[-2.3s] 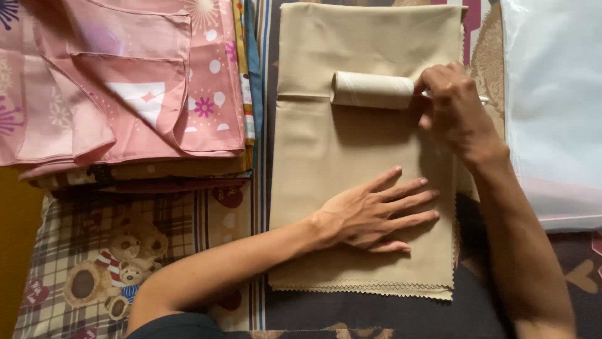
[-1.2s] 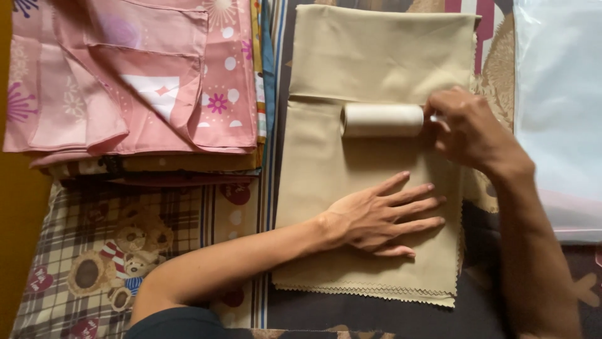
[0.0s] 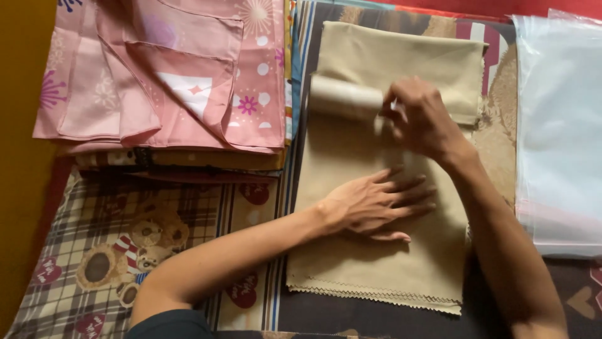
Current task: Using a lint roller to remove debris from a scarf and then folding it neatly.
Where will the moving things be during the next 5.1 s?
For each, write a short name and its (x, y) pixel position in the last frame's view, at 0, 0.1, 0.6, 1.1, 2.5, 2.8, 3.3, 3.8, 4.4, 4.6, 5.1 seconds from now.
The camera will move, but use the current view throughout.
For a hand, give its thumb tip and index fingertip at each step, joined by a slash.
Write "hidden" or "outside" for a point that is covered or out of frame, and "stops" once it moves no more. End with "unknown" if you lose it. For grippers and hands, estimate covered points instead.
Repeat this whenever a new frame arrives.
white lint roller: (356, 99) (350, 129) (353, 116) (359, 102) (532, 164) stops
beige scarf: (388, 162) (388, 162) (388, 162) (388, 162) (388, 162) (388, 162) (388, 183) (394, 158) (401, 156) (402, 159) (411, 164)
left hand: (409, 240)/(433, 208) (409, 241)/(431, 207) (409, 241)/(434, 208) (409, 245)/(436, 206) (360, 286)/(390, 246) (319, 295)/(333, 266) (314, 311)/(317, 305) (326, 194)/(309, 168) (330, 210)/(320, 159) (324, 240)/(313, 169) (365, 144)/(370, 109)
right hand: (388, 115)/(390, 109) (388, 135)/(386, 130) (394, 128)/(389, 120) (394, 109)/(395, 114) (454, 259)/(473, 254) (442, 320)/(442, 277) (466, 325)/(452, 308) (478, 228)/(482, 194) (464, 236)/(495, 188) (462, 241)/(496, 191) (474, 154)/(475, 127)

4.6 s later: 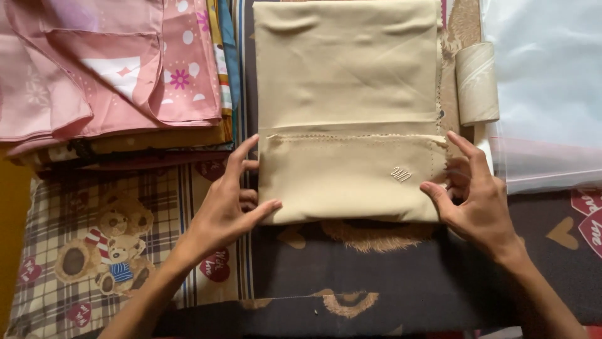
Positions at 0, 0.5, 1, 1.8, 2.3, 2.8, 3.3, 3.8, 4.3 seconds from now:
white lint roller: (479, 93) (479, 93) (479, 93) (479, 93) (479, 93) (479, 93) (479, 93) (467, 133) (415, 212)
beige scarf: (350, 113) (351, 115) (353, 135) (352, 147) (352, 150) (349, 107) (347, 97) stops
left hand: (278, 206)/(256, 137) (301, 101)/(296, 62) (324, 80)/(314, 68) (296, 102)/(318, 87) (310, 112)/(316, 100) (297, 3)/outside (345, 86)/(348, 51) (385, 146)/(425, 146) (403, 157)/(432, 141)
right hand: (423, 189)/(451, 132) (424, 95)/(419, 64) (402, 84)/(404, 77) (403, 130)/(401, 108) (392, 128)/(387, 109) (404, 35)/outside (444, 118)/(484, 83) (507, 181)/(514, 158) (475, 212)/(452, 199)

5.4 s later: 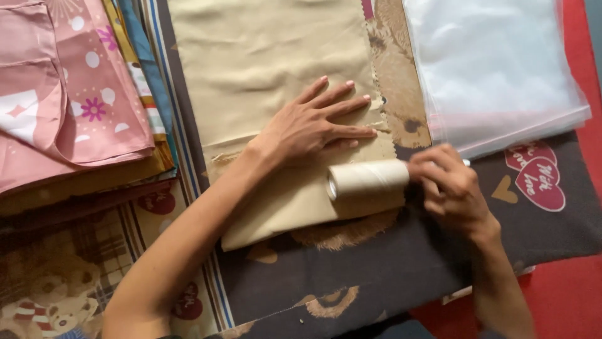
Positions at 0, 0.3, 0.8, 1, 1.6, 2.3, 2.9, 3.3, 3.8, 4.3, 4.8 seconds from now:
white lint roller: (377, 179) (378, 202) (378, 173) (375, 180) (423, 169) (383, 159) (376, 161) (371, 154) (365, 141) stops
left hand: (351, 150)/(378, 132) (356, 149)/(378, 129) (352, 145)/(374, 129) (353, 144)/(376, 128) (342, 162)/(371, 125) (380, 249)/(408, 224) (381, 250)/(410, 229) (379, 250)/(410, 229) (380, 248)/(408, 230) (375, 250)/(412, 234) (375, 250)/(411, 232)
right hand: (430, 182)/(411, 175) (435, 191)/(414, 184) (430, 169)/(418, 165) (425, 181)/(413, 176) (467, 168)/(455, 152) (426, 157)/(418, 154) (424, 161)/(413, 157) (417, 160)/(407, 152) (408, 145)/(398, 152) (413, 147)/(400, 146) (413, 150)/(402, 150)

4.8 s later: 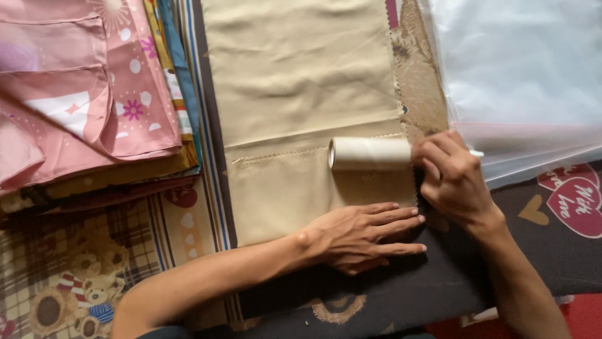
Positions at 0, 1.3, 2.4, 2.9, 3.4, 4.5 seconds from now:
white lint roller: (379, 153) (334, 159) (340, 189) (344, 180) (337, 162) (366, 192)
left hand: (386, 261)/(424, 247) (352, 275)/(381, 246) stops
right hand: (432, 163)/(420, 163) (369, 163)/(372, 163) (388, 180)/(379, 178) (386, 175)/(381, 173) (371, 165)/(373, 164) (411, 185)/(405, 183)

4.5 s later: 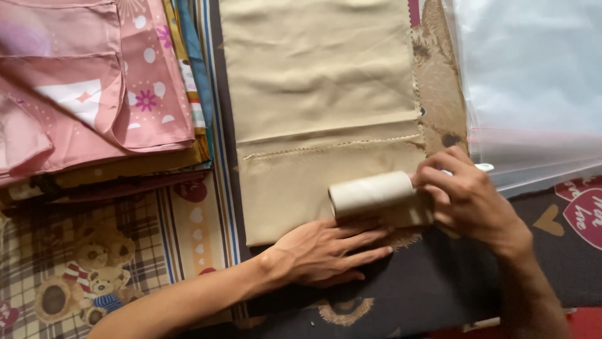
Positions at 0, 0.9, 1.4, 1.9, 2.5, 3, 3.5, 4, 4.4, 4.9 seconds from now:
white lint roller: (380, 192) (328, 200) (314, 197) (308, 177) (301, 177) (286, 204) (278, 196) (277, 169) (276, 166) (277, 173)
left hand: (364, 276)/(391, 247) (345, 274)/(370, 249) (338, 276)/(360, 246) (337, 276)/(362, 245) (337, 277)/(359, 245) (332, 278)/(356, 244) stops
right hand: (427, 186)/(421, 184) (382, 196)/(369, 192) (359, 193)/(353, 186) (355, 173)/(348, 170) (341, 185)/(339, 178) (338, 197)/(325, 192) (331, 186)/(314, 180) (338, 175)/(315, 165) (333, 172)/(314, 163) (333, 173)/(316, 170)

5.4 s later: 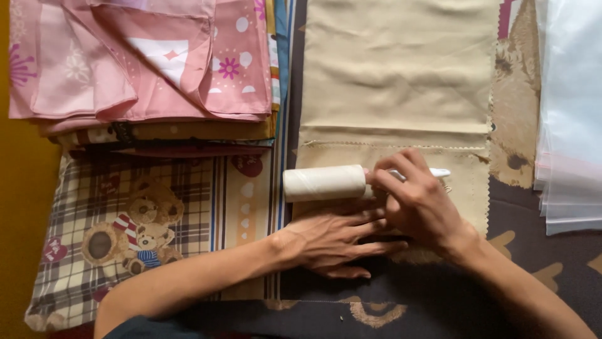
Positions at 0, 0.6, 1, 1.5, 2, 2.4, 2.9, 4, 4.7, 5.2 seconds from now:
white lint roller: (334, 182) (337, 143) (375, 155) (396, 142) (334, 195) (338, 193) (333, 206) (341, 197) (348, 193) (364, 188)
left hand: (372, 277)/(405, 244) (371, 277)/(406, 244) (372, 276)/(408, 243) (379, 265)/(409, 234) (382, 163)/(405, 143) (384, 170)/(407, 143) (383, 171)/(405, 145) (379, 167)/(401, 140) (384, 166)/(402, 143) (412, 164)/(431, 132)
right hand: (400, 186)/(378, 176) (393, 156)/(382, 152) (429, 163)/(422, 164) (443, 161)/(438, 153) (393, 203)/(378, 200) (392, 207)/(386, 208) (386, 212)/(379, 213) (398, 215)/(382, 211) (390, 205)/(389, 210) (408, 201)/(404, 203)

